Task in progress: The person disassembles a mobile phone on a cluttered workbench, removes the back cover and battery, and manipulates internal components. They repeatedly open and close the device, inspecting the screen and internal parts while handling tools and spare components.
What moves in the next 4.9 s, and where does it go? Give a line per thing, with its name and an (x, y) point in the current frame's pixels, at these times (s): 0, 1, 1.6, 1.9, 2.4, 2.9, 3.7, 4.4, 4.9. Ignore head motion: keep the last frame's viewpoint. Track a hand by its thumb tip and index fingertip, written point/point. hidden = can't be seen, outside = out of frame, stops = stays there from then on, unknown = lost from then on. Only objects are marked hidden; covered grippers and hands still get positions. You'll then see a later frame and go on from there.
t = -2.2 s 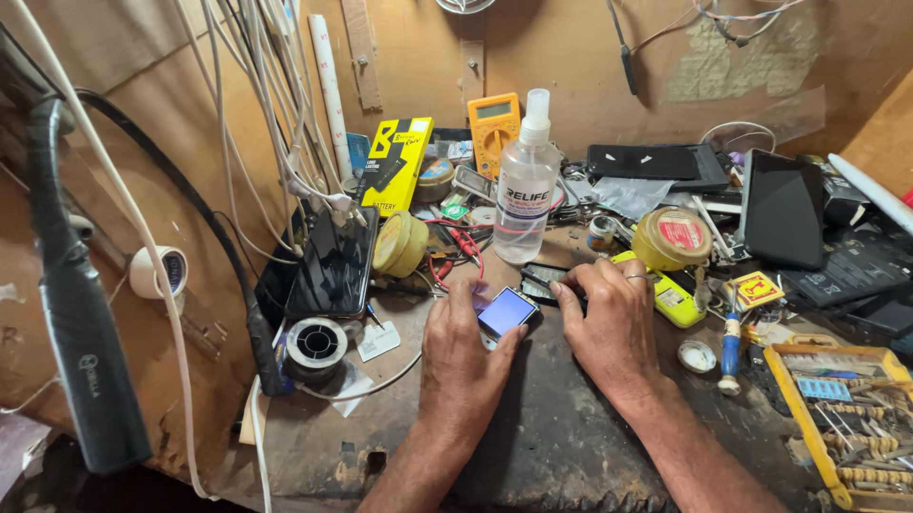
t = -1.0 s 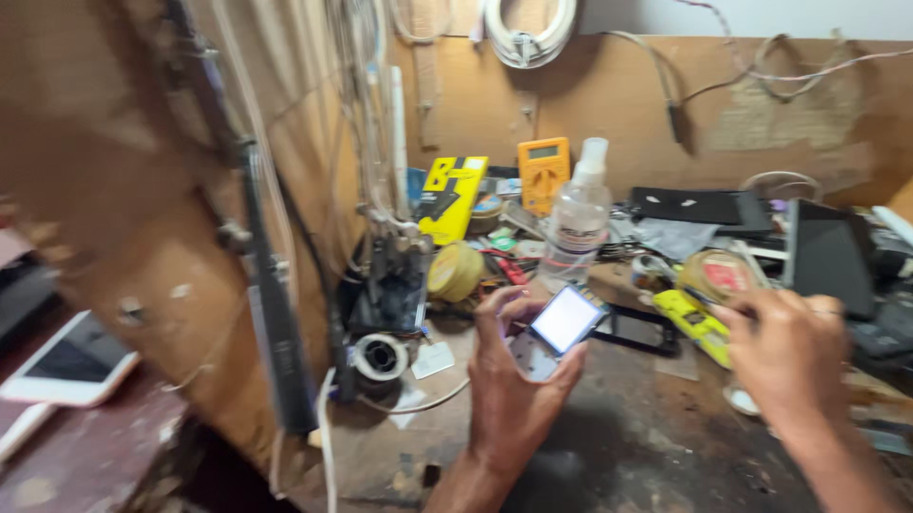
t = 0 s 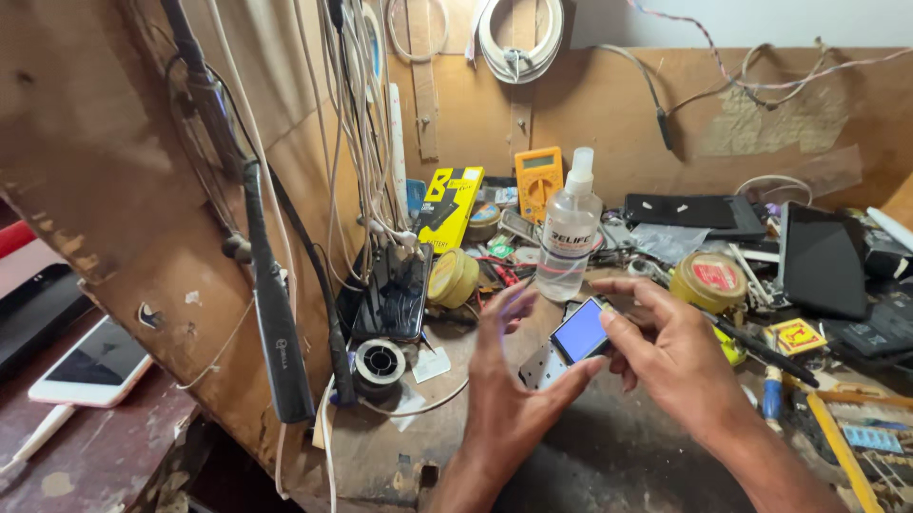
phone circuit board with screen: (568, 343) (549, 304) (566, 311) (566, 315) (542, 318) (549, 337) (565, 319) (552, 360) (543, 363)
black phone back housing: hidden hidden hidden hidden (544, 316) (550, 328) (570, 314) hidden hidden
black phone battery: hidden hidden hidden hidden (547, 321) (552, 332) (802, 328) hidden hidden
left hand: (590, 364)/(517, 286) (530, 334)/(521, 313) (581, 353)/(540, 294) (595, 347)/(557, 283) (521, 314)/(545, 298) (523, 321)/(546, 306) (560, 338)/(557, 304) (565, 390)/(518, 303) (555, 374)/(499, 294)
right hand: (602, 317)/(588, 291) (571, 297)/(545, 258) (590, 311)/(559, 271) (590, 312)/(563, 284) (584, 285)/(576, 283) (569, 289)/(578, 290) (810, 291)/(796, 289) (785, 276)/(793, 276) (625, 313)/(675, 261)

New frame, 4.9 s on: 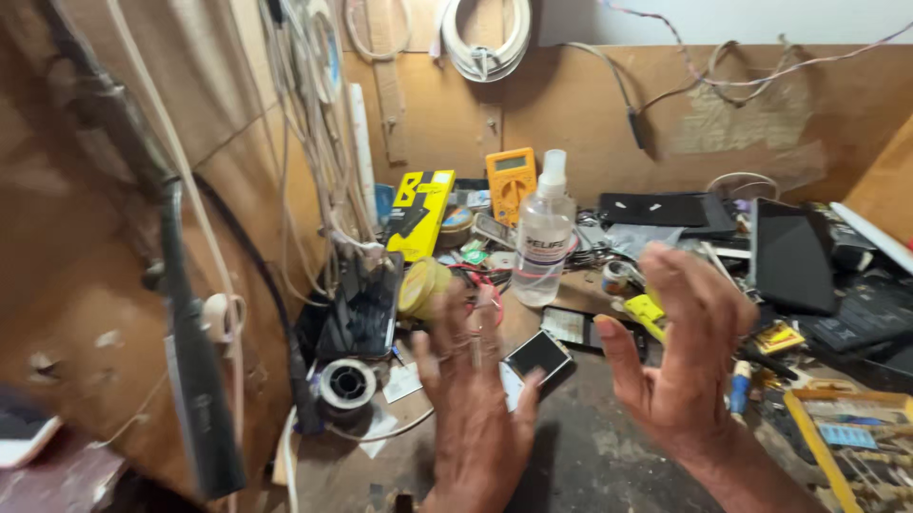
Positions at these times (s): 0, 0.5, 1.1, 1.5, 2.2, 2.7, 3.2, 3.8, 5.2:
flat grey phone battery: hidden hidden hidden hidden hidden hidden (488, 291) (508, 314) (494, 300)
left hand: (535, 383)/(475, 304) (470, 369)/(446, 321) (475, 340)/(458, 316) (471, 344)/(459, 319) (491, 387)/(495, 391) (479, 307)/(469, 287) (477, 279)/(471, 270) (464, 317)/(460, 304) (473, 321)/(459, 274)
right hand: (603, 320)/(652, 266) (559, 310)/(582, 266) (553, 329)/(567, 296) (552, 329)/(563, 300) (599, 315)/(624, 351) (615, 299)/(621, 330) (611, 301)/(622, 331) (536, 307)/(522, 319) (577, 317)/(579, 315)

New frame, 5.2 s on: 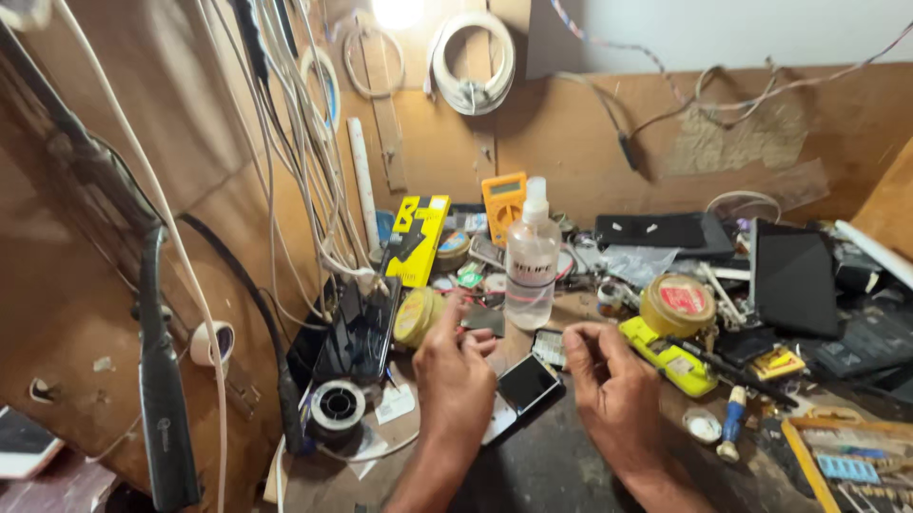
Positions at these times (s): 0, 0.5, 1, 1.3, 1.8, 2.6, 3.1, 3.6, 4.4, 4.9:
phone front cover with keypad: (553, 349) (553, 349) (553, 349) (553, 349) (553, 349) (553, 349) (595, 358) (577, 332) (498, 360) (500, 358)
left hand: (471, 342)/(458, 295) (528, 427)/(492, 358) (524, 412)/(489, 340) (525, 428)/(483, 347) (541, 439)/(505, 358) (539, 410)/(507, 352) (559, 374)/(558, 347) (539, 343)/(546, 334) (484, 343)/(508, 343) (499, 373)/(504, 350)
right hand: (570, 339)/(574, 336) (595, 334)/(598, 329) (582, 333)/(591, 320) (613, 333)/(620, 325) (617, 327)/(623, 325) (623, 322)/(629, 322) (670, 319)/(680, 315) (664, 318)/(677, 314) (644, 319)/(651, 318) (643, 319)/(651, 321)

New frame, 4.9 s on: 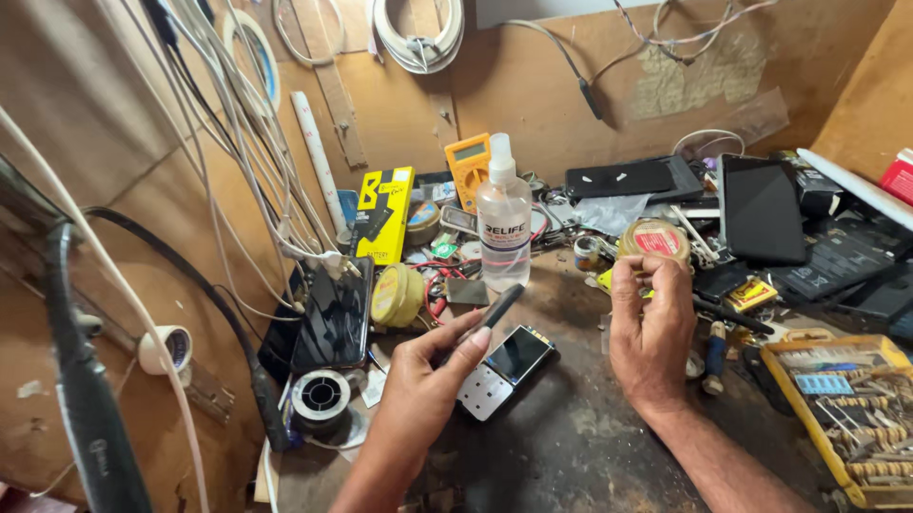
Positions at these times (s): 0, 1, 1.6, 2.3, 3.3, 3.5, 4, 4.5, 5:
phone circuit board with screen: (505, 372) hidden hidden (503, 326) hidden hidden hidden hidden hidden
phone front cover with keypad: (482, 325) (508, 360) (515, 359) (506, 329) (533, 320) (530, 324) hidden hidden hidden
black phone back housing: hidden hidden hidden (510, 323) (534, 324) (531, 326) (526, 325) (523, 334) (519, 330)
left hand: (485, 340)/(488, 317) (520, 395)/(513, 350) (527, 396)/(521, 348) (480, 307)/(520, 308) (528, 286)/(534, 272) (521, 290)/(528, 273) (496, 286)/(527, 271) (489, 306)/(534, 302) (487, 300)/(519, 296)
right hand: (622, 268)/(630, 269) (617, 267)/(625, 268) (618, 267)/(626, 268) (558, 304)/(559, 300) (560, 316)/(556, 287) (554, 311)/(554, 291) (553, 297)/(549, 281) (528, 402)/(536, 362) (539, 392)/(547, 356)

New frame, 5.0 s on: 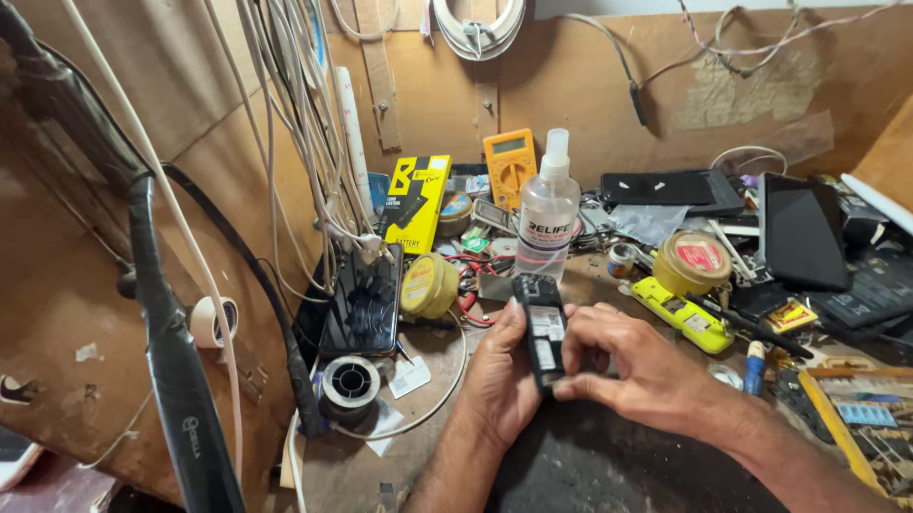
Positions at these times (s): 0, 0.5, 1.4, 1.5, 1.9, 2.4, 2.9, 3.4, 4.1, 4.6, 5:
phone circuit board with screen: hidden hidden (539, 323) (535, 326) (533, 326) (533, 329) (539, 329) (543, 329) (574, 327) stops
phone front cover with keypad: hidden hidden (537, 328) (532, 330) (530, 330) (530, 335) (536, 333) (540, 333) (574, 330) (517, 329) (512, 313)
black phone back housing: (544, 332) (530, 308) (550, 314) (549, 317) (545, 316) (576, 302) (609, 288) (596, 282) stops
left hand: (512, 300)/(543, 298) (519, 304)/(531, 286) (519, 301)/(529, 289) (524, 300)/(534, 295) (530, 306)/(532, 297) (516, 308)/(521, 289) (494, 304)/(521, 286) (504, 301)/(510, 271) (588, 284)/(554, 267) (502, 283)/(515, 297) (552, 299)/(540, 288)
right hand: (561, 397)/(573, 361) (549, 344)/(563, 344) (566, 322)/(569, 341) (562, 327)/(565, 344) (556, 326)/(562, 343) (593, 306)/(589, 320) (626, 316)/(643, 321) (594, 311)/(604, 309) (601, 291)/(559, 303) (581, 313)/(564, 317) (583, 312)/(564, 313)

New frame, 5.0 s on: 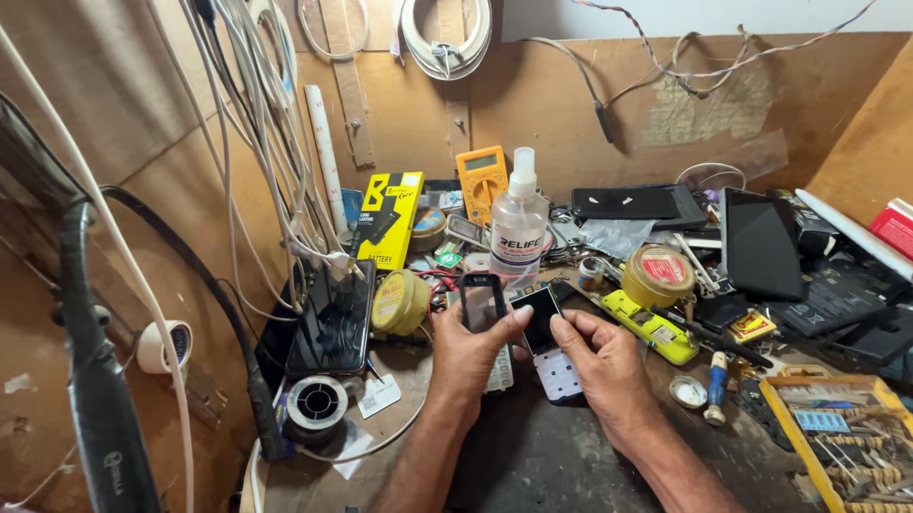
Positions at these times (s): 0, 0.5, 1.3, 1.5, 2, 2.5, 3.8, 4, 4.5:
phone circuit board with screen: (549, 345) (545, 339) (532, 316) (533, 321) (544, 324) (536, 327) (513, 324) stops
phone front cover with keypad: (486, 328) (481, 329) (486, 333) (485, 332) (493, 336) (504, 342) stops
left hand: (525, 313)/(514, 302) (514, 312)/(499, 279) (516, 308)/(501, 282) (519, 312)/(499, 281) (512, 306)/(514, 289) (460, 296)/(486, 274) stops
right hand: (556, 325)/(539, 326) (570, 319)/(540, 329) (543, 339)/(536, 309) (530, 345)/(534, 309) (538, 352)/(545, 315) (529, 352)/(540, 325) (504, 347)/(525, 311) stops

